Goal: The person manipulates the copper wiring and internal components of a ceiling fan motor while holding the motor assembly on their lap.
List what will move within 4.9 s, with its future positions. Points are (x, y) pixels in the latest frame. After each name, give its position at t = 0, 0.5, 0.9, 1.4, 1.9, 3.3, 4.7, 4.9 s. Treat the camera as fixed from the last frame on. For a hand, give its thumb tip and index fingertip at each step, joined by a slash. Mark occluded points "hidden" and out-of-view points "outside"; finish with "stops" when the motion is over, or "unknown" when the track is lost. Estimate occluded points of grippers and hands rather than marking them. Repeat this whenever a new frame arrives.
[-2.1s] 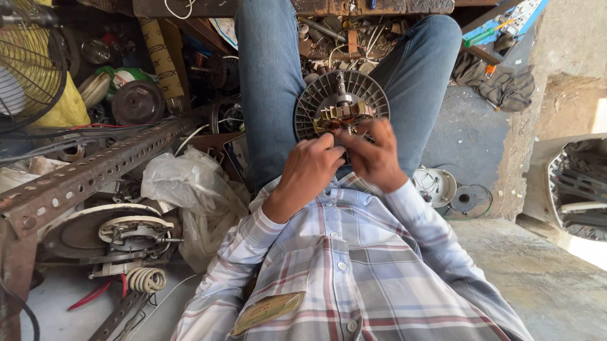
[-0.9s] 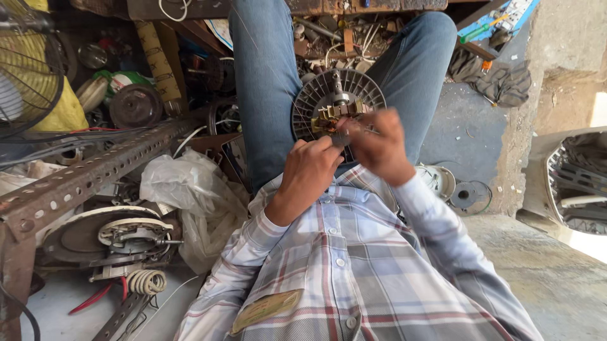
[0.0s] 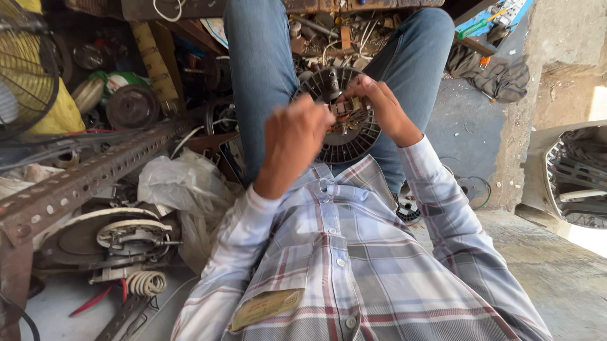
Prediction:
fan motor stator with shaft: (343, 114) (338, 110) (349, 116) (347, 115) (340, 114) (339, 109) (328, 109) (330, 118)
left hand: (329, 118)/(322, 121) (342, 148)/(336, 152) (354, 83)/(344, 83) (364, 94)/(353, 92) (354, 73)/(342, 73) (337, 70)/(330, 70) (333, 151)/(332, 146) (339, 157)/(335, 153)
right hand: (364, 79)/(347, 96) (345, 149)/(343, 133) (350, 127)/(353, 126) (344, 111)/(350, 93) (357, 114)/(362, 113) (350, 121)/(354, 121) (350, 96)/(339, 96) (351, 101)/(343, 99)

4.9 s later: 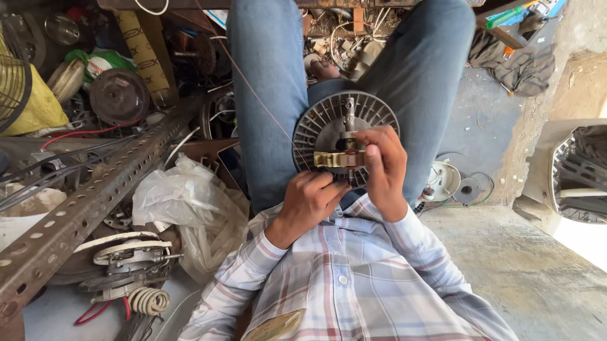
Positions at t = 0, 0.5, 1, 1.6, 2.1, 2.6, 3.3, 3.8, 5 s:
fan motor stator with shaft: (343, 158) (350, 149) (367, 157) (360, 155) (350, 151) (359, 154) (354, 145) (360, 149) (361, 147)
thin copper wire strand: (258, 97) hidden hidden hidden hidden hidden hidden (284, 116) hidden
left hand: (349, 191)/(345, 186) (351, 190)/(357, 183) (391, 161)/(382, 157) (384, 146)/(377, 136) (365, 117)/(354, 110) (346, 163)/(332, 163) (389, 130)/(378, 129) (347, 161)/(334, 162) (351, 159)/(340, 158)
right hand: (371, 143)/(360, 133) (359, 180)/(363, 174) (362, 166)/(371, 165) (359, 164)/(364, 165) (364, 159)/(373, 163) (383, 132)/(359, 140) (357, 156)/(361, 158) (377, 120)/(362, 131) (385, 119)/(369, 125)

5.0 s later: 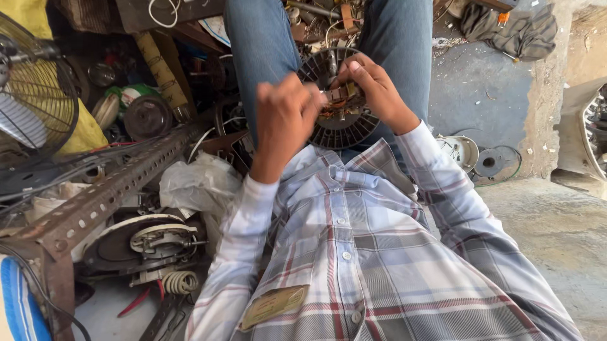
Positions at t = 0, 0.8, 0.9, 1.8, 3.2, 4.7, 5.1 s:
fan motor stator with shaft: (340, 98) (333, 104) (333, 103) (336, 100) (332, 100) (331, 109) (330, 106)
left hand: (325, 101)/(316, 103) (331, 63)/(319, 63) (326, 67)/(316, 66) (343, 136)/(338, 143) (340, 136)/(335, 138) (308, 64)/(299, 69) (328, 142)/(328, 136)
right hand: (354, 65)/(343, 77) (355, 100)/(358, 99) (353, 86)/(348, 90) (345, 134)/(341, 126) (338, 140)/(339, 122) (351, 81)/(338, 87) (350, 69)/(341, 79)

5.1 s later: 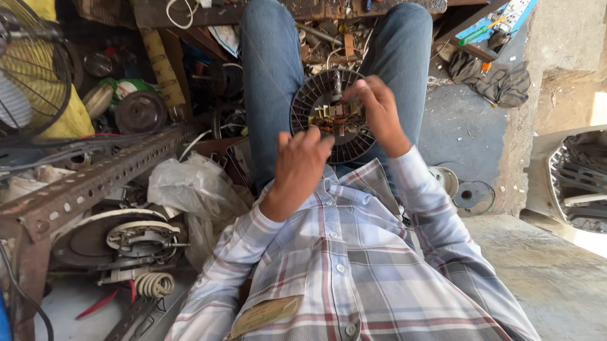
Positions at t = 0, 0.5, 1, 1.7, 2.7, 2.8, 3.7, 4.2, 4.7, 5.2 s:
fan motor stator with shaft: (338, 115) (338, 114) (341, 116) (342, 113) (342, 115) (341, 114) (342, 114) (335, 119) (339, 117) (359, 123)
thin copper wire strand: (277, 85) hidden hidden hidden hidden hidden (265, 75) (255, 89) (258, 82) hidden
left hand: (332, 149)/(333, 143) (336, 158)/(329, 165) (342, 72)/(334, 73) (333, 160)/(333, 154) (347, 157)/(345, 144) (344, 165)/(342, 150) (340, 159)/(334, 154) (325, 148)/(328, 141) (323, 150)/(326, 147) (366, 92)/(358, 94)
right hand: (362, 82)/(351, 91) (342, 150)/(339, 140) (361, 115)/(364, 108) (342, 152)/(341, 142) (363, 100)/(358, 94) (353, 132)/(350, 119) (351, 123)/(355, 117) (337, 129)/(350, 123) (336, 145)/(337, 129) (360, 135)/(366, 136)

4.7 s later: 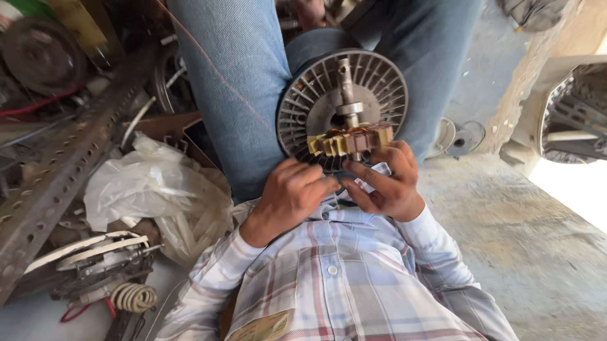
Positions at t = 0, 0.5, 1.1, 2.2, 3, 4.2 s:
fan motor stator with shaft: (350, 140) (380, 157) (371, 158) (369, 159) (370, 149) (385, 157)
left hand: (329, 187)/(333, 185) (405, 150)/(394, 154) (369, 205)/(359, 200) (362, 173)/(349, 175) (393, 125)/(384, 128) (398, 181)/(388, 182)
right hand: (345, 177)/(349, 163) (379, 171)/(386, 173) (407, 125)/(374, 129) (401, 136)/(374, 138) (371, 164)/(371, 162) (373, 172)/(376, 166)

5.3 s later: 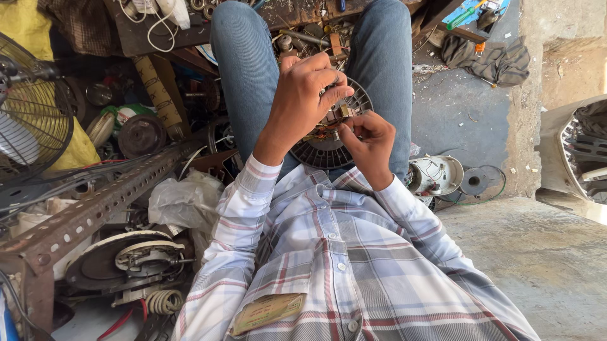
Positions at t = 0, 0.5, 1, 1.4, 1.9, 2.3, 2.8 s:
left hand: (356, 91)/(342, 85) (314, 71)/(300, 76) (342, 150)/(334, 149) (339, 142)/(334, 147) (322, 84)/(310, 86) (337, 169)/(334, 150) (345, 154)/(337, 154)
right hand: (342, 126)/(347, 129) (345, 116)/(351, 119) (350, 95)/(337, 97) (340, 147)/(344, 138) (356, 96)/(339, 104) (352, 104)/(347, 95) (335, 154)/(338, 145)

